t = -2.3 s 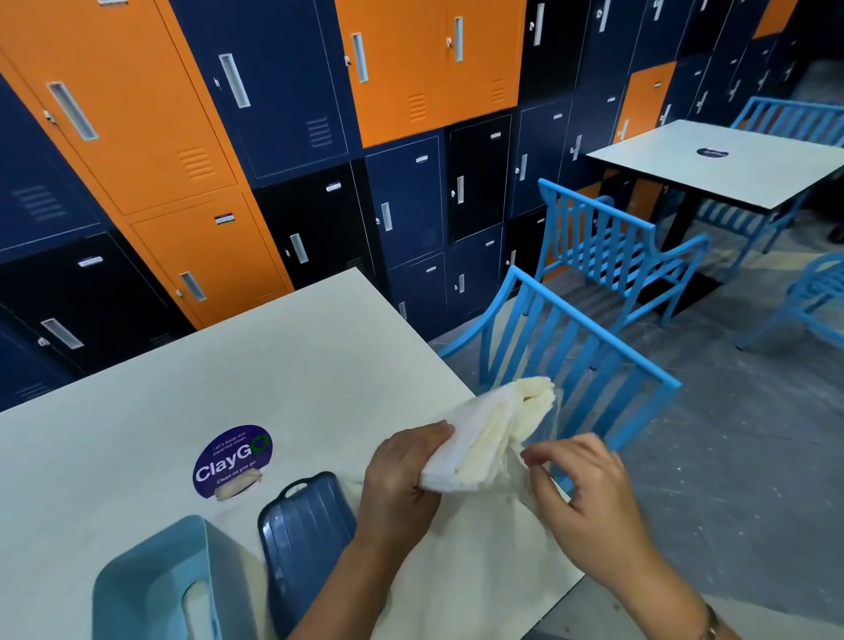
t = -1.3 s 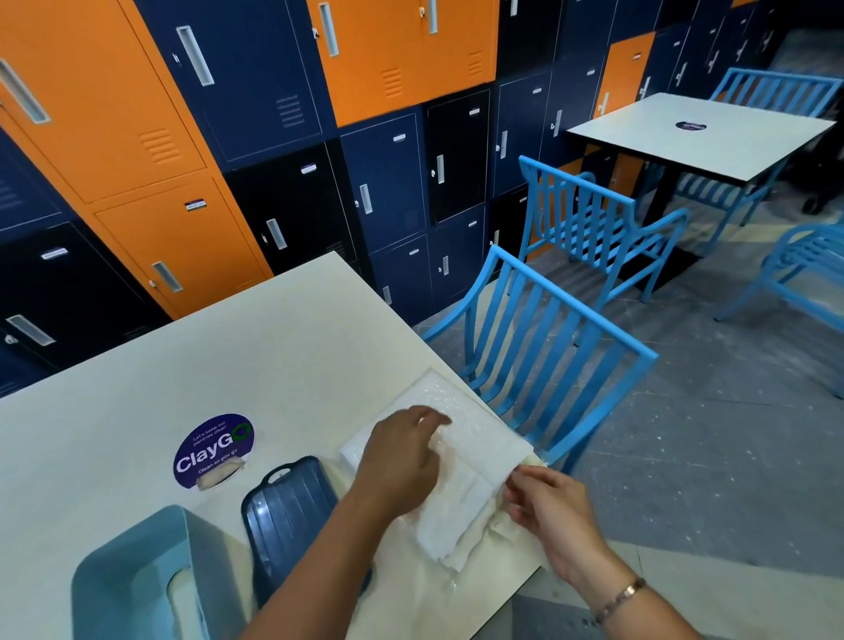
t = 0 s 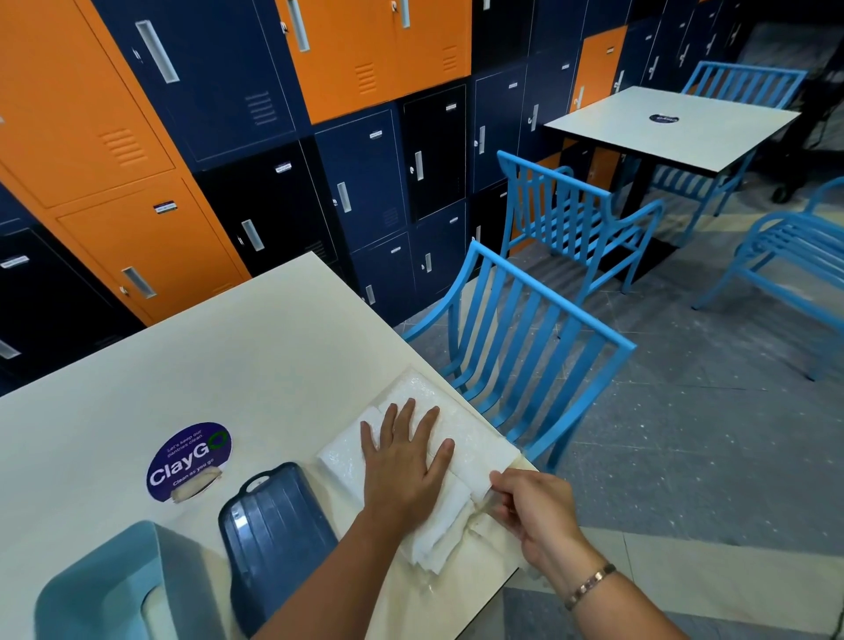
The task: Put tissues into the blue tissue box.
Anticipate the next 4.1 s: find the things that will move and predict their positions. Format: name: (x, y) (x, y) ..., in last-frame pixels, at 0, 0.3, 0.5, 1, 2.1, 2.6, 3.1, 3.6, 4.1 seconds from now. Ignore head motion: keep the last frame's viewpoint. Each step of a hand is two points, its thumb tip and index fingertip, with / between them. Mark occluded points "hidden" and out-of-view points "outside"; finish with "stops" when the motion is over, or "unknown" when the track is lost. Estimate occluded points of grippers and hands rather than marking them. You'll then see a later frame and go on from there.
clear plastic pack of white tissues: (419, 463) (421, 466) (418, 464) (416, 466) (419, 464) (416, 467) (416, 464) (434, 453) (434, 453)
stack of white tissues: hidden (500, 470) (492, 464) (478, 448) (489, 469) (505, 497) (593, 495) (302, 516) outside
left hand: (448, 439)/(434, 401) (449, 441)/(433, 403) (447, 440)/(431, 405) (457, 452)/(434, 404) (483, 501)/(450, 421) (480, 509)/(454, 429) (484, 495)/(451, 425) (216, 520)/(317, 505) outside/(76, 609)
right hand: (494, 485)/(497, 485) (501, 490)/(509, 486) (498, 472)/(510, 476) (484, 456)/(494, 461) (514, 484)/(509, 478) (529, 529)/(535, 509) (603, 497)/(598, 460) outside/(273, 618) outside

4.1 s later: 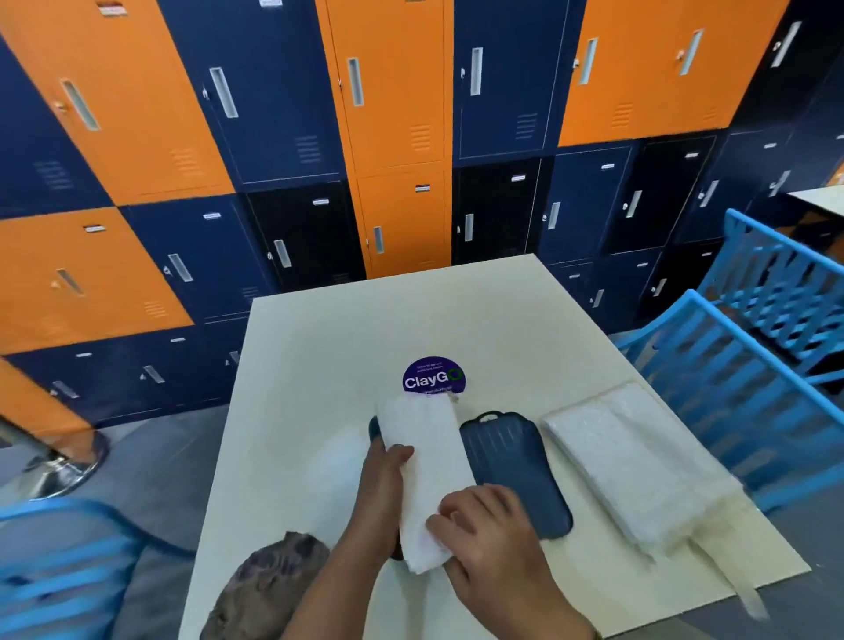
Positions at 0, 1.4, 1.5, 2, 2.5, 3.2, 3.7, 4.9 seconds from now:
light blue tissue box: (385, 482) (428, 494) (427, 491) (420, 491) (413, 489) (406, 489) (400, 490) (410, 484)
stack of white tissues: (427, 475) (416, 496) (414, 496) (416, 485) (414, 478) (415, 500) (413, 502) (418, 490)
left hand: (411, 457)/(413, 438) (409, 478)/(409, 462) (415, 488)/(411, 464) (414, 522)/(406, 460) (412, 520)/(413, 450) (418, 543)/(425, 452) (434, 503)/(416, 445) (690, 449)/(656, 410)
right hand: (461, 555)/(439, 540) (423, 528)/(419, 522) (411, 536)/(442, 517) (403, 539)/(421, 489) (395, 532)/(422, 510) (527, 519)/(518, 497) (608, 521)/(597, 500) (714, 497)/(709, 502)

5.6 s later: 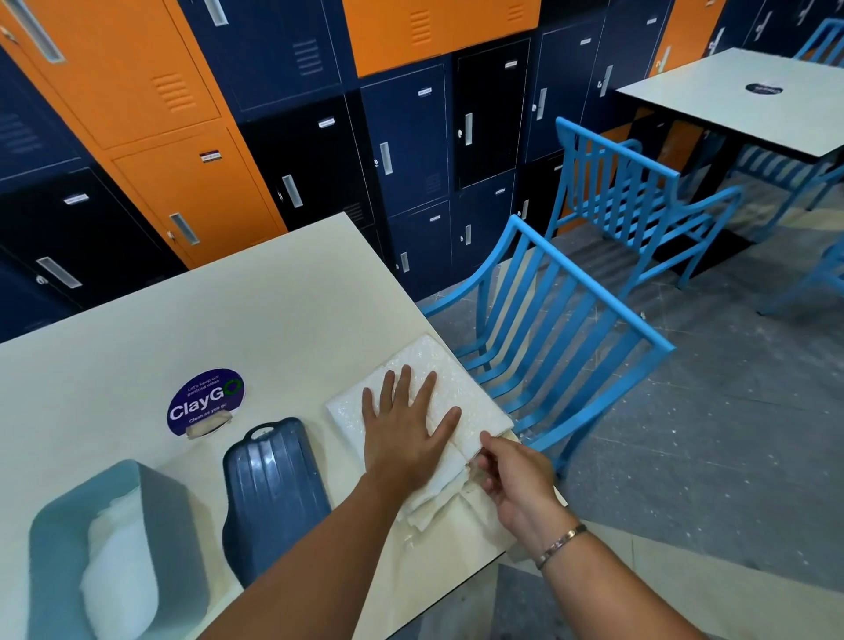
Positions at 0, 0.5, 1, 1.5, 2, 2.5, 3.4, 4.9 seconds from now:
clear plastic pack of white tissues: (418, 429) (421, 429) (406, 430) (397, 437) (386, 439) (372, 468) stops
light blue tissue box: (116, 561) (116, 561) (116, 561) (116, 561) (116, 561) (116, 561) (116, 561) (168, 585)
stack of white tissues: (472, 420) (483, 427) (485, 451) (477, 463) (505, 451) (241, 488) (42, 601) (129, 601)
left hand: (453, 405)/(429, 368) (451, 405)/(428, 366) (432, 406)/(412, 369) (420, 417)/(406, 380) (402, 425)/(390, 421) (225, 454)/(274, 485) (53, 548)/(57, 515) (125, 621)/(137, 546)
right hand: (480, 441)/(484, 447) (494, 449)/(497, 447) (501, 462)/(509, 448) (491, 472)/(508, 448) (510, 437)/(520, 401) (253, 478)/(235, 457) outside outside/(132, 633)

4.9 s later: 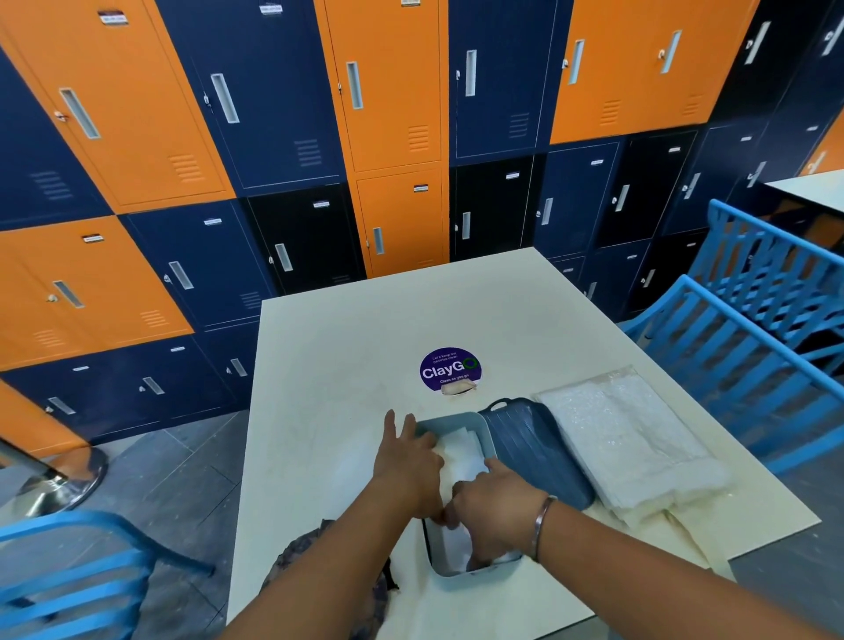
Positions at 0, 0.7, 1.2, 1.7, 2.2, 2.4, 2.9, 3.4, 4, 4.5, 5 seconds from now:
stack of white tissues: hidden hidden hidden hidden hidden hidden (688, 431) (686, 429) (687, 430) (692, 431) (697, 449)
left hand: (449, 508)/(436, 460) (474, 522)/(462, 458) (484, 550)/(462, 454) (597, 432)/(578, 424) (663, 421)/(639, 395) (660, 422)/(636, 394) stops
right hand: (470, 555)/(455, 519) (496, 503)/(493, 465) (520, 505)/(512, 479) (655, 482)/(649, 468) (718, 494)/(715, 485) (711, 489)/(714, 482) (703, 481)/(703, 476) (703, 474)/(708, 472) (692, 468)/(701, 476) (696, 470)/(707, 477) (707, 475)/(702, 482)

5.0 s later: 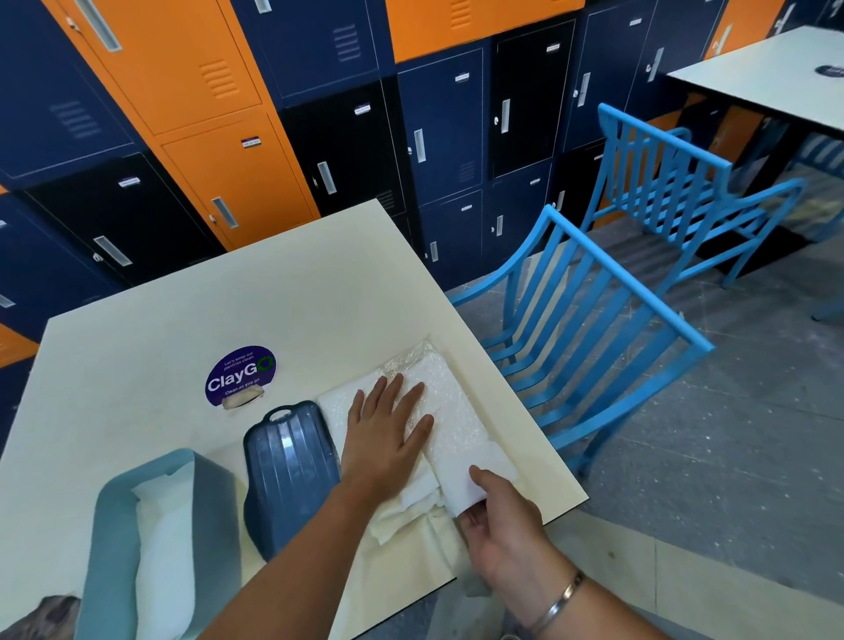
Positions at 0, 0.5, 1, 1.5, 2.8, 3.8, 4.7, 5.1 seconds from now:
clear plastic pack of white tissues: (409, 434) (406, 434) (405, 432) (399, 428) (383, 431) stops
stack of white tissues: (462, 442) (461, 447) (473, 463) (493, 482) (516, 488) (582, 447) (626, 429) (616, 436)
thin bunch of white tissues: hidden hidden hidden hidden (515, 584) (493, 519) (523, 534) (526, 535)
left hand: (423, 415)/(417, 382) (423, 414)/(418, 382) (419, 412)/(415, 381) (411, 404)/(409, 380) (460, 632)/(475, 602) outside/(482, 586) (496, 615)/(515, 537) (506, 616)/(526, 552)
right hand: (462, 474)/(466, 478) (463, 486)/(469, 491) (470, 476)/(489, 467) (509, 492)/(532, 482) (566, 495)/(568, 473) (625, 441)/(620, 411) (683, 428)/(678, 398) (670, 432)/(663, 399)

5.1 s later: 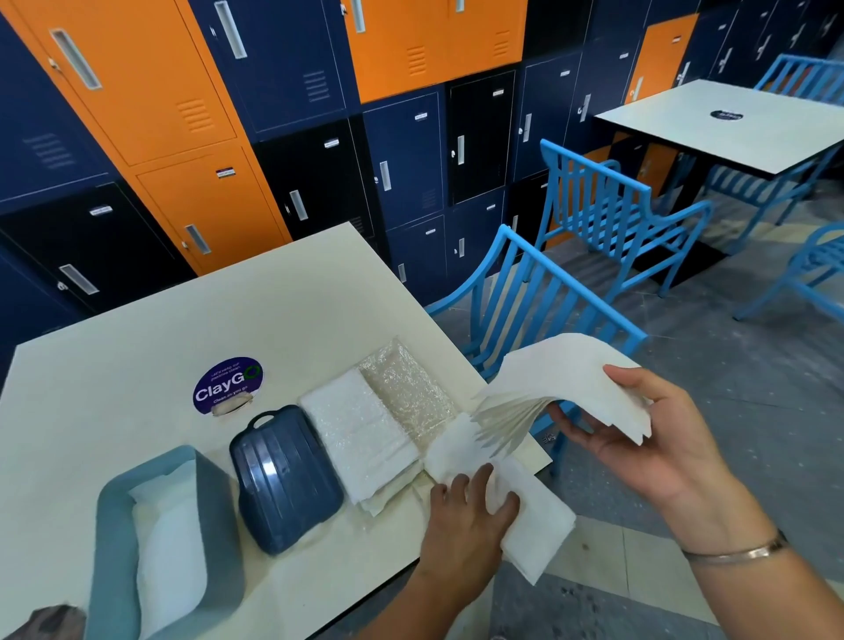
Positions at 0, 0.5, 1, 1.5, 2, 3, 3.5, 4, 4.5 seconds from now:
stack of white tissues: (563, 383) (600, 319) (469, 364) (365, 399) (330, 447) (287, 511) (290, 510) (299, 498) (157, 513)
thin bunch of white tissues: (502, 497) (418, 375) (440, 441) hidden hidden hidden hidden hidden hidden
left hand: (490, 569)/(503, 511) (393, 362)/(403, 359) (431, 372)/(455, 348) (370, 392)/(372, 370) (322, 437)/(320, 402) (272, 531)/(247, 488) (265, 533)/(243, 496) (271, 536)/(272, 506) (116, 551)/(85, 505)
right hand: (600, 370)/(595, 351) (644, 305)/(629, 280) (476, 348)/(470, 337) (395, 321)/(370, 344) (335, 421)/(342, 394) (312, 519)/(311, 478) (303, 532)/(311, 486) (316, 527)/(317, 483) (197, 494)/(175, 483)

